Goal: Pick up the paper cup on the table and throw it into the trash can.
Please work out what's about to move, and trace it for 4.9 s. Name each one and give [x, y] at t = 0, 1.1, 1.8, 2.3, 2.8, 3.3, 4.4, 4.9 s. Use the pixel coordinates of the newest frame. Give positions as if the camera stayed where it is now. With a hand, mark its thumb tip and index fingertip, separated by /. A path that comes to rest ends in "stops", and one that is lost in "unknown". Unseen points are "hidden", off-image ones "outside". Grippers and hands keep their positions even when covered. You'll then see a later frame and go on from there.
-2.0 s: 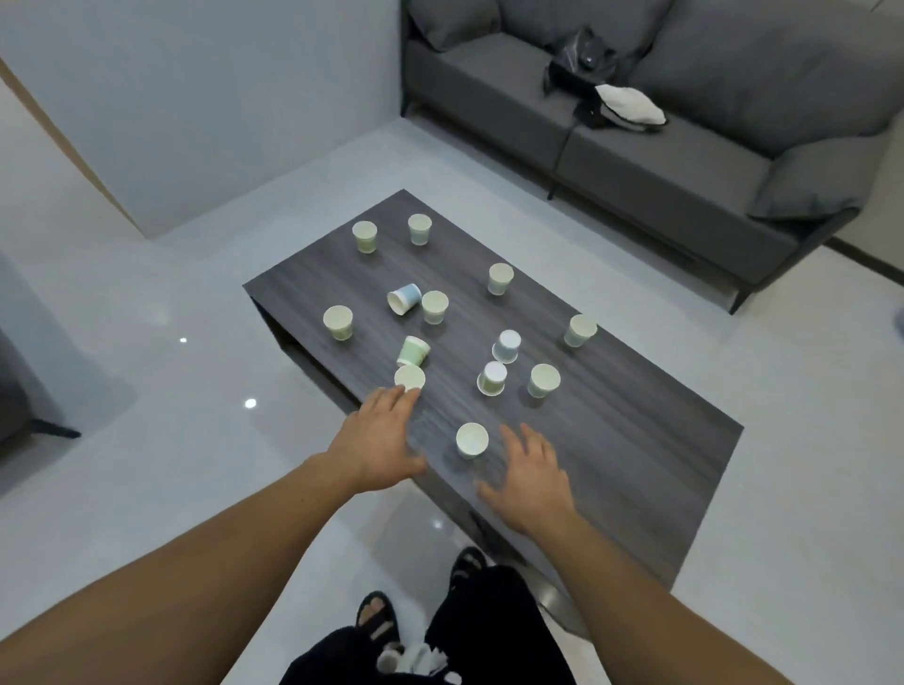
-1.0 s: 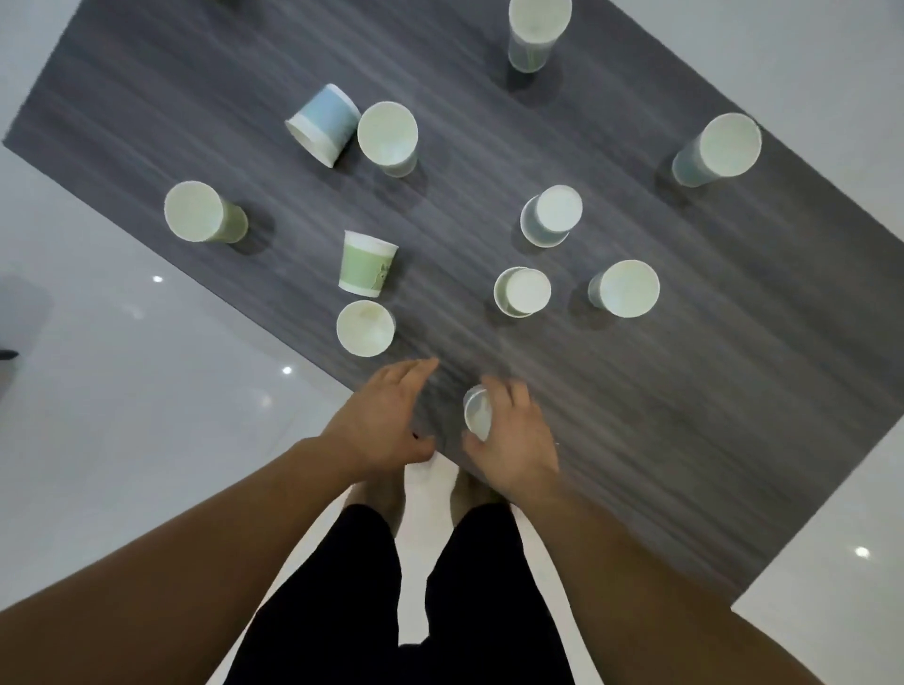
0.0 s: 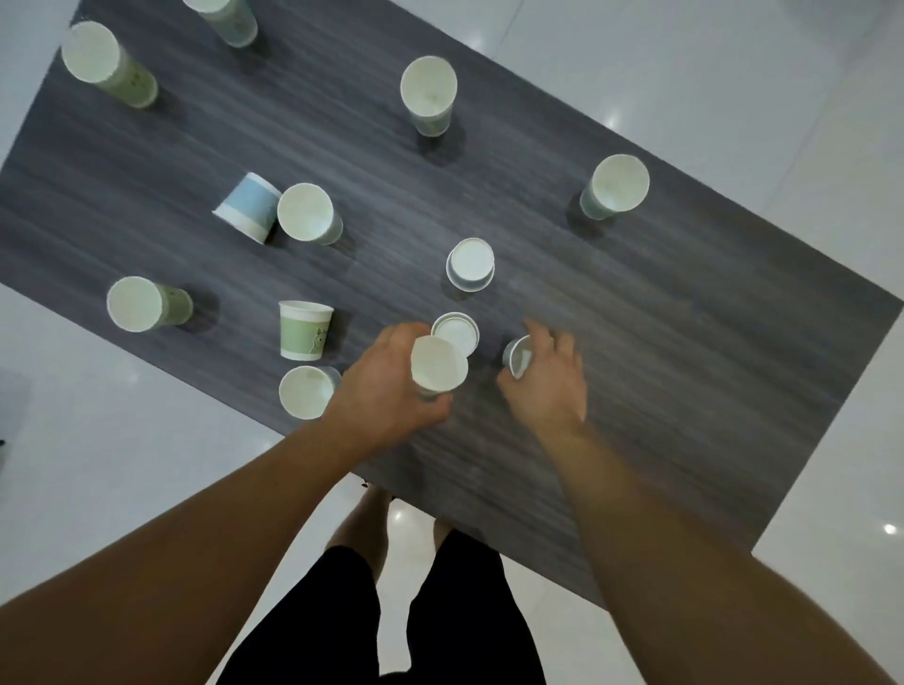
paper cup: [438, 364] outside outside outside outside outside outside outside
blue and white paper cup: [518, 356] outside outside outside outside outside outside outside
left hand: [454, 396]/[434, 331] outside outside outside outside outside outside outside
right hand: [505, 372]/[529, 320] outside outside outside outside outside outside outside

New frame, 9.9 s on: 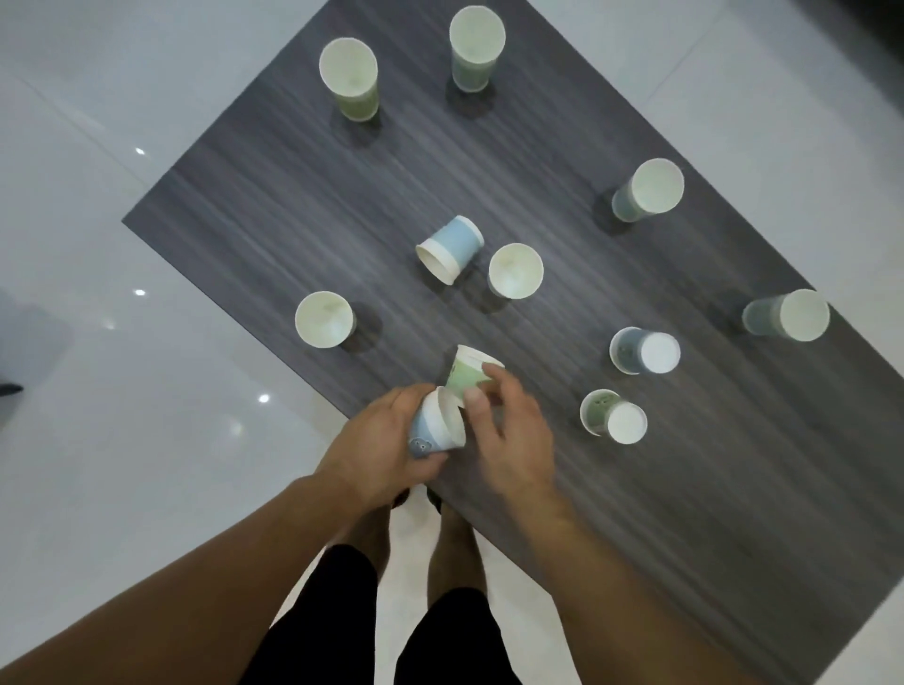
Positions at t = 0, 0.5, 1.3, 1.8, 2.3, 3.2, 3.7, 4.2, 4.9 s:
blue and white paper cup: [436, 422] [394, 410] [602, 408] outside outside outside outside outside outside
green and white paper cup: [470, 373] [468, 383] [748, 588] outside outside outside outside outside outside
left hand: [452, 453]/[437, 384] [411, 438]/[378, 367] [606, 533]/[680, 371] outside outside outside outside outside outside
right hand: [465, 388]/[481, 364] [451, 384]/[494, 347] [678, 589]/[819, 525] outside outside outside outside outside outside

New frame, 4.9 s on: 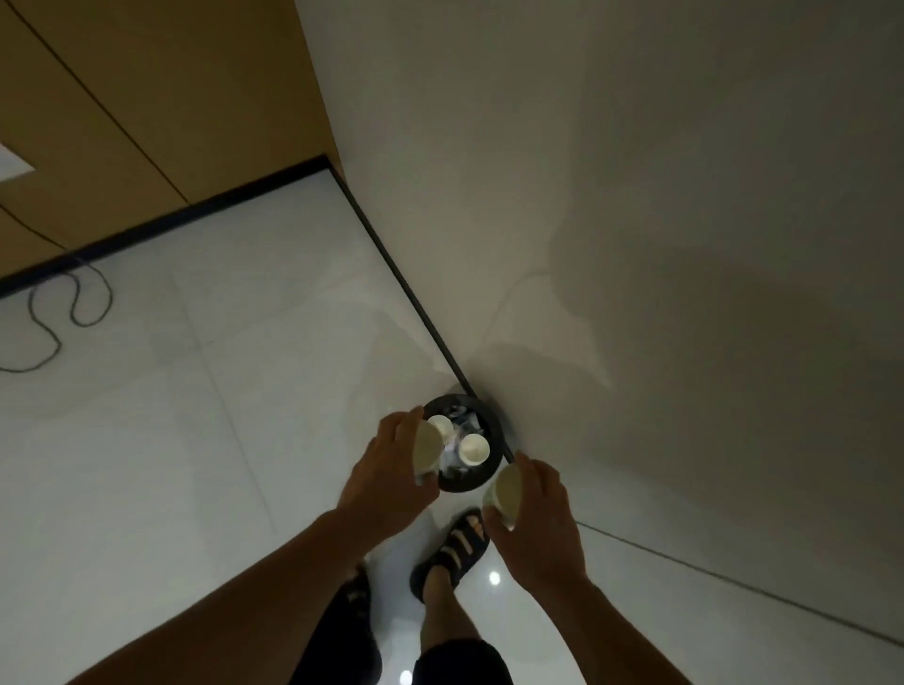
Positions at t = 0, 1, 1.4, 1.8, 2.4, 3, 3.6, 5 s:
blue and white paper cup: [427, 449] [443, 432] [443, 432] [443, 432] hidden hidden hidden hidden
green and white paper cup: [504, 494] [465, 444] [465, 444] hidden hidden hidden hidden hidden
left hand: [441, 475]/[421, 404] [447, 460]/[450, 414] [433, 444]/[424, 394] [371, 411]/[339, 357] outside unknown
right hand: [481, 503]/[519, 448] [452, 462]/[477, 430] [444, 453]/[469, 413] [378, 416]/[395, 360] outside/[28, 660] unknown

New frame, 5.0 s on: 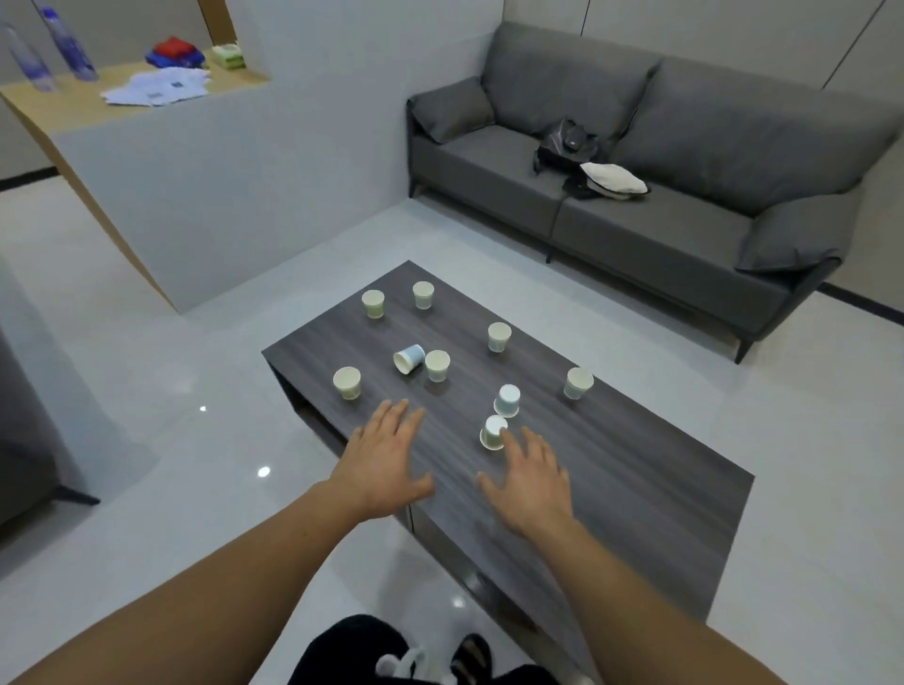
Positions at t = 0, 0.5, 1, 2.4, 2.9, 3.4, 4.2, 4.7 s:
green and white paper cup: [493, 432] [493, 432] [492, 426] [449, 414] [483, 378] [543, 454] outside hidden
blue and white paper cup: [507, 400] [507, 400] [507, 400] [489, 404] [526, 372] [555, 518] hidden hidden
left hand: [434, 472]/[418, 400] [446, 388]/[447, 344] [448, 392]/[452, 364] [462, 390]/[458, 372] [485, 355]/[490, 331] [526, 442]/[558, 412] unknown
right hand: [480, 468]/[503, 424] [485, 412]/[509, 384] [478, 406]/[499, 393] [484, 398]/[506, 396] [514, 361]/[538, 359] [557, 484]/[583, 517] unknown

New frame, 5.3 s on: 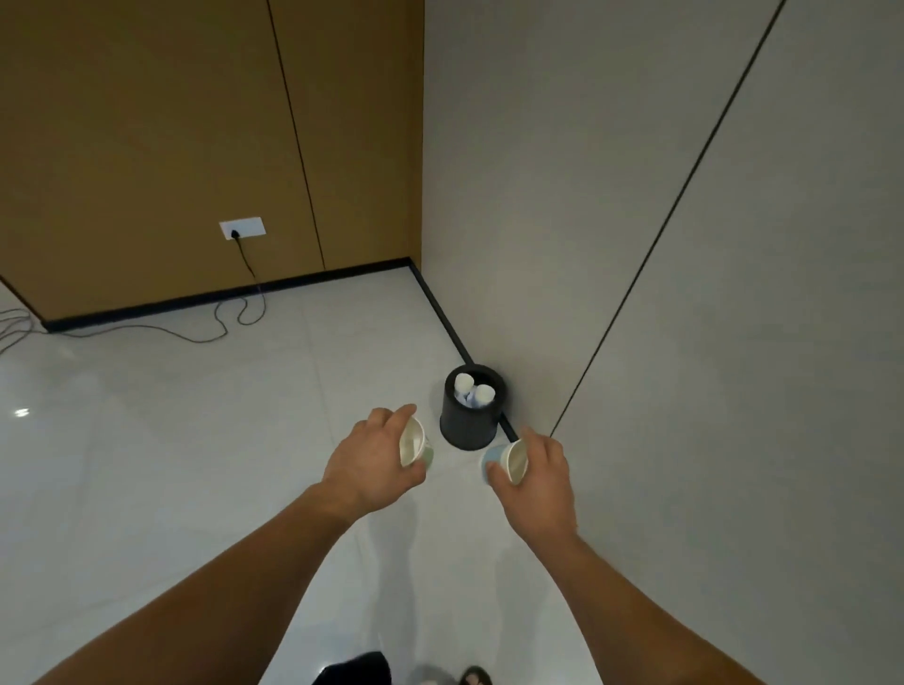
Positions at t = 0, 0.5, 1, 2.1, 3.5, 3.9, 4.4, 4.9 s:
green and white paper cup: [415, 443] [442, 303] [462, 278] [471, 374] hidden hidden hidden hidden
blue and white paper cup: [506, 463] [508, 332] [512, 299] [481, 385] hidden hidden hidden hidden
left hand: [427, 459]/[412, 399] [448, 313]/[439, 278] [467, 285]/[461, 263] [473, 385]/[476, 364] [416, 277]/[392, 251] [344, 349]/[287, 337] outside unknown
right hand: [490, 459]/[523, 424] [498, 332]/[519, 310] [502, 297]/[519, 284] [470, 387]/[487, 377] [419, 290]/[419, 265] [373, 329]/[347, 296] [311, 647]/[222, 627] outside

